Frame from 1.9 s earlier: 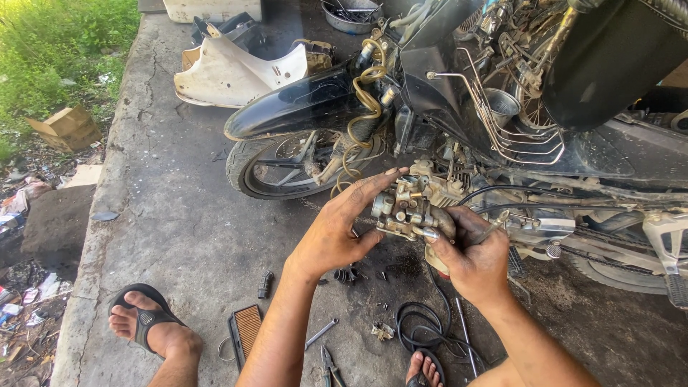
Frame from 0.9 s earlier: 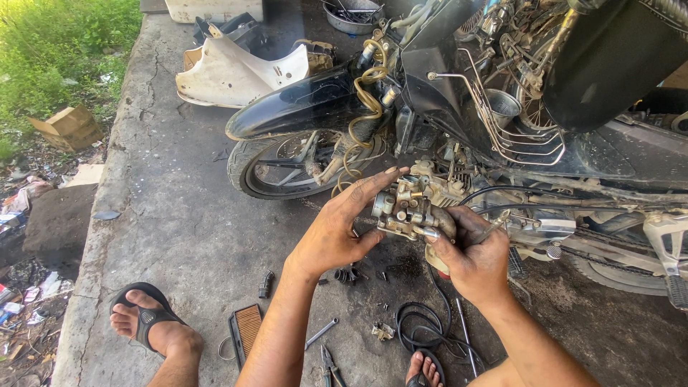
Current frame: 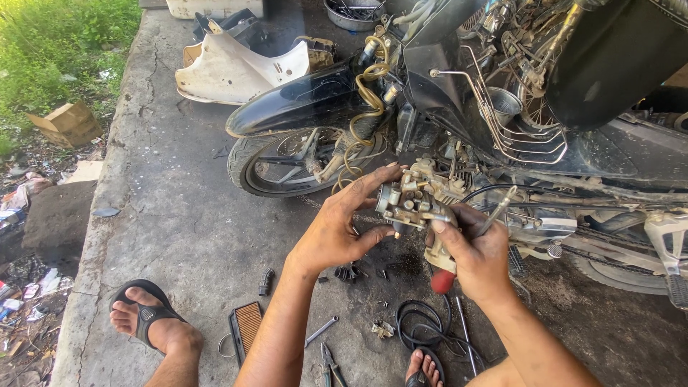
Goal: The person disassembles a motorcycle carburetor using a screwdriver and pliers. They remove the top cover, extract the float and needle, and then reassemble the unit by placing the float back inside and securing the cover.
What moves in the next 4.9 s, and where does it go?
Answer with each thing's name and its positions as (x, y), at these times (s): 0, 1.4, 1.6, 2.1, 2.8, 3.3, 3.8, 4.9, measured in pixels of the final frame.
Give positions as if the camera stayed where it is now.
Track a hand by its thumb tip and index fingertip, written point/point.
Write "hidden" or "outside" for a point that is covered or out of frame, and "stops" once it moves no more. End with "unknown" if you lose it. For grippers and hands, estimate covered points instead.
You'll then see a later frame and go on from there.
metal carburetor with intake pipe: (414, 209) (412, 218) (408, 219) (402, 215) (390, 238) (382, 242) (349, 249) (359, 267)
red-handled screwdriver: (449, 271) (436, 307) (432, 307) (438, 283) (423, 333) (408, 353) (449, 348) (448, 368)
left hand: (391, 234)/(394, 165) (387, 230)/(392, 164) (382, 215)/(398, 168) (364, 219)/(401, 178) (369, 247)/(394, 202) (355, 240)/(392, 215) (326, 237)/(365, 226) (369, 267)/(384, 248)
right hand: (437, 223)/(431, 221) (442, 214)/(425, 224) (436, 218)/(419, 227) (423, 229)/(414, 227) (419, 239)/(394, 266) (403, 254)/(375, 281) (411, 272)/(396, 283) (387, 294)/(373, 294)

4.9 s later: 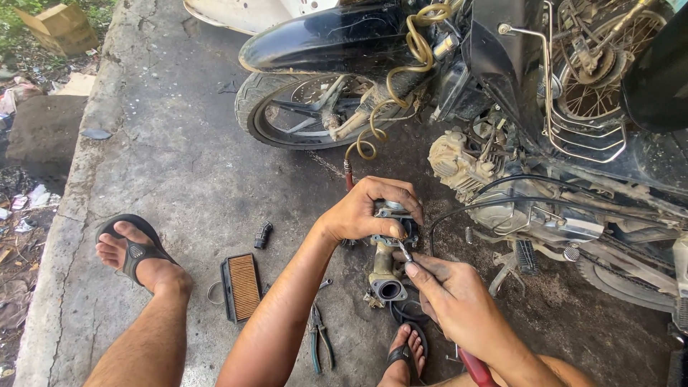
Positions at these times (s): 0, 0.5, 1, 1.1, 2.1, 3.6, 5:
metal carburetor with intake pipe: (389, 239) (390, 239) (394, 232) (396, 232) (408, 201) stops
red-handled screwdriver: (464, 353) (470, 353) (467, 353) (469, 353) (424, 325) (451, 338) (444, 327)
left hand: (403, 241)/(417, 222) (409, 248)/(419, 225) (400, 231)/(414, 199) (402, 232)/(415, 202) (395, 171)/(392, 157) (396, 185)/(399, 165) (405, 189)/(405, 169)
right hand: (410, 269)/(393, 266) (411, 267)/(395, 271) (414, 263)/(401, 259) (415, 263)/(406, 263) (422, 241)/(433, 255) (426, 241)/(428, 224) (420, 238)/(410, 247)

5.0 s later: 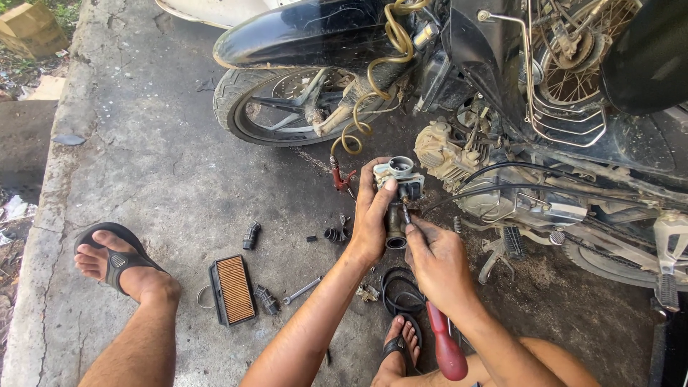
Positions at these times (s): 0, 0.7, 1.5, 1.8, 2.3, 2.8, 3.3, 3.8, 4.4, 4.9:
metal carburetor with intake pipe: (399, 191) (399, 194) (400, 194) (401, 194) (401, 194) (398, 198) (384, 185) (438, 179) (445, 180) (444, 179)
red-handled screwdriver: (436, 317) (440, 315) (436, 313) (438, 313) (439, 312) (453, 311) (419, 279) hidden hidden hidden
left hand: (391, 181)/(391, 162) (387, 185)/(389, 170) (391, 191)/(391, 168) (393, 192)/(392, 169) (393, 194)/(393, 171) (383, 176)/(395, 167) (341, 169)/(379, 148) (423, 239)/(415, 129) (420, 216)/(428, 155) (419, 214)/(425, 149)
right hand: (408, 230)/(399, 240) (409, 228)/(394, 233) (407, 226)/(393, 236) (408, 225)/(396, 239) (409, 223)/(400, 247) (428, 225)/(414, 232) (402, 220)/(405, 230) (448, 205)/(461, 194) (456, 205)/(475, 189) (458, 206)/(477, 187)

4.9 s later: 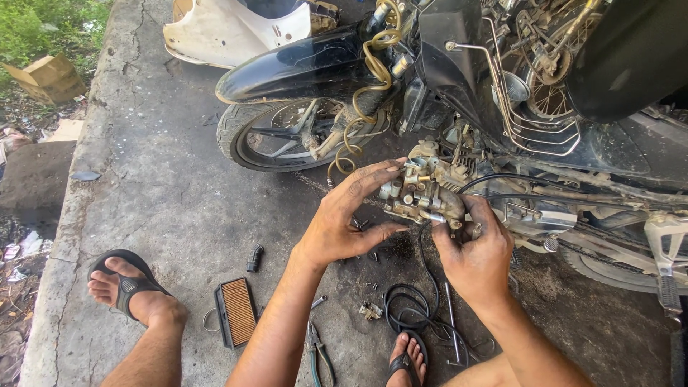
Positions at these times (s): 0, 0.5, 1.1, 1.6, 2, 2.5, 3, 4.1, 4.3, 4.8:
metal carburetor with intake pipe: (420, 197) (421, 197) (421, 197) (419, 198) (419, 198) (418, 197) (418, 197) (413, 199) (411, 198) (395, 235)
red-handled screwdriver: hidden hidden hidden hidden hidden hidden hidden hidden (444, 290) (437, 311)
left hand: (398, 231)/(395, 170) (399, 234)/(388, 169) (401, 240)/(391, 170) (395, 233)/(385, 170) (399, 237)/(387, 167) (399, 240)/(389, 160) (398, 240)/(389, 160) (393, 230)/(384, 154) (392, 228)/(383, 148) (376, 209)/(378, 185)
right hand: (438, 221)/(454, 203) (437, 221)/(453, 202) (437, 220)/(453, 204) (435, 223)/(450, 207) (434, 220)/(448, 209) (433, 220)/(446, 210) (432, 220)/(445, 211) (427, 222)/(439, 213) (426, 225)/(430, 219) (417, 240)/(410, 248)

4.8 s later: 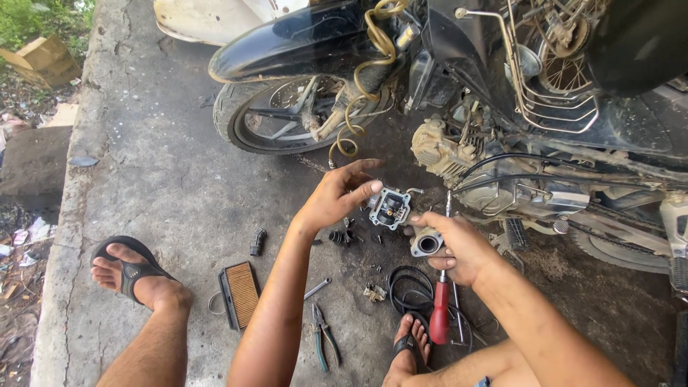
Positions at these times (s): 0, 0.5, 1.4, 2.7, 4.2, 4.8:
metal carburetor with intake pipe: (398, 215) (354, 221) (309, 199) (309, 188) (312, 272) (281, 275)
red-handled screwdriver: (442, 290) (420, 269) (353, 343) stops
metal carburetor float bowl cover: (374, 292) (374, 292) hidden (369, 239) (392, 232) (323, 218)
left hand: (378, 188)/(380, 163) (354, 184)/(387, 201) (297, 194)/(316, 192) (301, 185)/(316, 176) (303, 260)/(302, 265) (302, 207)/(323, 205)
right hand: (420, 219)/(413, 228) (385, 211)/(389, 224) (349, 294)/(362, 291) (364, 252)/(359, 236) (392, 239)/(385, 228) (317, 223)/(318, 214)

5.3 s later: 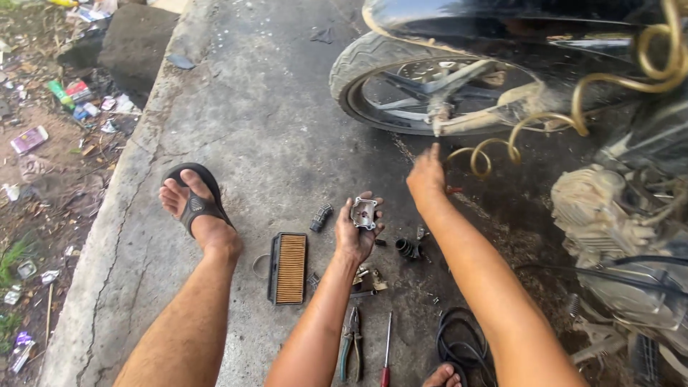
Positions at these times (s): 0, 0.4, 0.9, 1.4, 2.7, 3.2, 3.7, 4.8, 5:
metal carburetor float bowl cover: (364, 213) (361, 212) (365, 207) (368, 207) (371, 214) (383, 211) (386, 217) (378, 216) (389, 211)
red air blow gun on coiled hose: (449, 190) (429, 200) (412, 248) (415, 244) (461, 232) (450, 245) (436, 240) (439, 204) (451, 191)
left hand: (348, 199)/(368, 193) (341, 198)/(359, 196) (345, 188)/(367, 190) (351, 185)/(373, 193) (347, 191)/(372, 194) (358, 187)/(388, 191) (365, 188)/(390, 199) (354, 188)/(393, 190) (360, 183)/(397, 192)
right hand: (415, 178)/(413, 163) (453, 201)/(439, 174) (430, 274)/(430, 257) (430, 273)/(427, 268) (481, 263)/(477, 240) (470, 273)/(465, 246) (454, 264)/(454, 249) (412, 218)/(412, 204) (411, 214)/(405, 206)

